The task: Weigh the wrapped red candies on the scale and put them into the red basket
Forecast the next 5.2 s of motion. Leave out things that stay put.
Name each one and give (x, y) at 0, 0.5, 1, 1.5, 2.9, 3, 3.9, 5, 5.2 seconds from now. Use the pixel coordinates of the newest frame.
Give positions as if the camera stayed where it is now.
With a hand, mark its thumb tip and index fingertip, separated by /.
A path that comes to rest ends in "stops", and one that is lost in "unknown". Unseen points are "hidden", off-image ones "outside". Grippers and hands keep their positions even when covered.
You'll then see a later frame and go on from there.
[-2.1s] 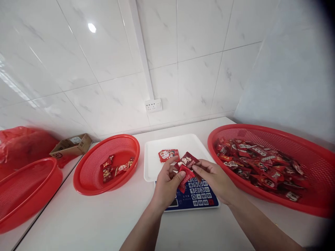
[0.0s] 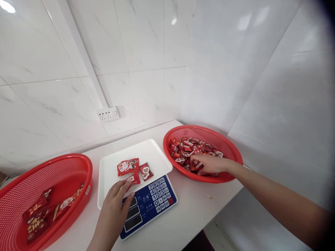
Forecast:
dark red candy with white emblem: (146, 172) (146, 172) (146, 172) (146, 172) (146, 172) (146, 172) (146, 172) (174, 153) (203, 143)
red candy with white label: hidden (197, 145) (149, 194) (133, 187) (140, 180) stops
dark red candy with white lettering: hidden (207, 141) (164, 186) (164, 184) (143, 170) stops
left hand: (131, 191)/(132, 182) (133, 193)/(134, 183) (152, 198)/(151, 190) (123, 187)/(122, 187) (128, 205)/(132, 206) (141, 214)/(144, 219) (128, 212)/(131, 210) (119, 212)/(123, 206) (120, 211)/(122, 205)
right hand: (200, 171)/(194, 165) (199, 143)/(200, 141) (154, 195)/(155, 191) (154, 192)/(154, 185) (191, 175)/(188, 171) (193, 173)/(191, 167) (182, 181)/(179, 170) (181, 153)/(179, 151) (209, 143)/(205, 141)

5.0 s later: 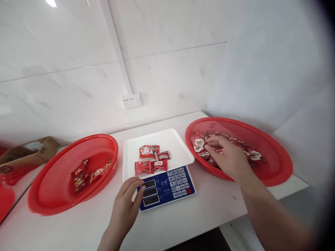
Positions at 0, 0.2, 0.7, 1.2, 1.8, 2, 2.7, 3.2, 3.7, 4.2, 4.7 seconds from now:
red plastic basket: (74, 173) (74, 173) (74, 173) (74, 173) (74, 173) (74, 173) (74, 173) (50, 208) outside outside outside
dark red candy with white emblem: (199, 144) (236, 138) (239, 150) stops
small orange-red candy: hidden hidden hidden (170, 143) (162, 150) stops
left hand: (141, 188)/(145, 184) (142, 188)/(144, 183) (150, 190)/(152, 186) (149, 193)/(153, 189) (135, 188)/(138, 184) (146, 186)/(146, 174) (116, 170)/(113, 162) (98, 193)/(102, 180) (75, 205)/(73, 193) (76, 191)/(57, 183) (68, 182)/(53, 179)
right hand: (207, 145)/(206, 143) (245, 138)/(240, 136) (201, 150)/(202, 152) (170, 145)/(166, 142) (194, 179)/(191, 177) (196, 185)/(193, 181) (197, 178)/(196, 176) stops

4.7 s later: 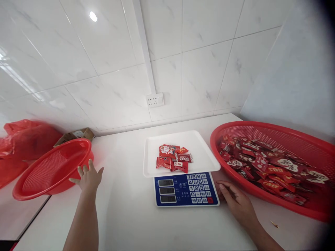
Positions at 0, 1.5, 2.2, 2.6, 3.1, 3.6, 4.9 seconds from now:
red wrapped candy: (164, 162) (166, 163) (187, 195) (187, 197) (110, 153) stops
red candy with white label: (180, 166) (180, 166) (180, 166) (180, 166) (180, 166) (180, 167) (115, 172)
dark red candy with white lettering: (184, 158) (184, 158) (184, 158) (184, 158) (184, 158) hidden (177, 168)
left hand: (100, 165)/(90, 161) (164, 166)/(168, 161) (188, 190)/(187, 188) (179, 188)/(177, 200) (146, 161)/(146, 165) (183, 174)/(182, 164) (173, 171)/(179, 165)
right hand: (219, 185)/(217, 184) (220, 186)/(218, 182) (191, 179)/(198, 193) (196, 182)/(196, 195) (200, 181)/(197, 178) (183, 161)/(182, 161) (179, 170)/(173, 163)

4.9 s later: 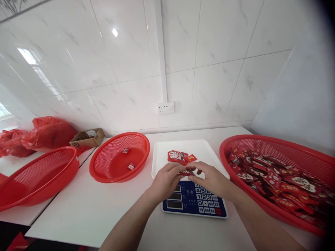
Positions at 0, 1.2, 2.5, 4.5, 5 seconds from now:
large red snack packet: (177, 157) (177, 157) (188, 174) (113, 165) (113, 165)
dark red candy with white lettering: (187, 172) (140, 156) (140, 156) hidden hidden
small orange-red candy: (192, 158) (188, 169) (120, 154) stops
left hand: (183, 175)/(190, 170) (187, 174)/(190, 166) (177, 162)/(179, 168) (146, 168)/(143, 159) (166, 184)/(168, 175)
right hand: (188, 175)/(183, 168) (187, 170)/(183, 166) (192, 166)/(190, 162) (292, 196)/(279, 176) (293, 182)/(288, 180)

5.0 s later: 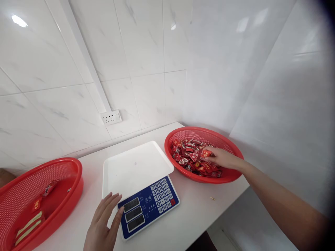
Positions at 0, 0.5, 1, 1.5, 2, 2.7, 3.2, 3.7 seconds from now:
dark red wrapped candy: hidden (174, 182) (128, 180) (121, 171) stops
orange-red candy with yellow lettering: (208, 154) (179, 175) (169, 189) (189, 168) hidden hidden hidden hidden
red candy with long white label: hidden hidden hidden hidden hidden (205, 153) (193, 150) (147, 158)
left hand: (120, 209)/(121, 197) (157, 205)/(155, 188) (123, 184)/(121, 177) (127, 213)/(129, 205) (174, 248)/(176, 242) (170, 244)/(173, 237) (169, 243)/(174, 234) (172, 246)/(174, 234)
right hand: (204, 156)/(202, 155) (174, 181)/(174, 180) (164, 193)/(164, 191) (183, 171)/(182, 165) (211, 175)/(202, 165) (205, 152)/(200, 145) (192, 148)/(191, 143) (146, 159)/(146, 153)

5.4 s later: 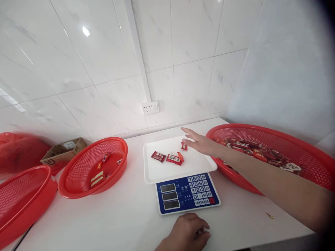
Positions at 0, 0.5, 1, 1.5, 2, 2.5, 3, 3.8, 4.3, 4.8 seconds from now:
red polka-dot candy: hidden hidden hidden (269, 153) (226, 151) (177, 164) (169, 168) stops
bunch of dark red candies: hidden hidden hidden (272, 148) (230, 145) (180, 149) (191, 148) (181, 155) (178, 151) (176, 152)
left hand: (208, 238)/(211, 230) (203, 231)/(209, 231) (206, 228)/(208, 229) (205, 227)/(208, 229) (203, 231)/(210, 230) (206, 236)/(211, 230) stops

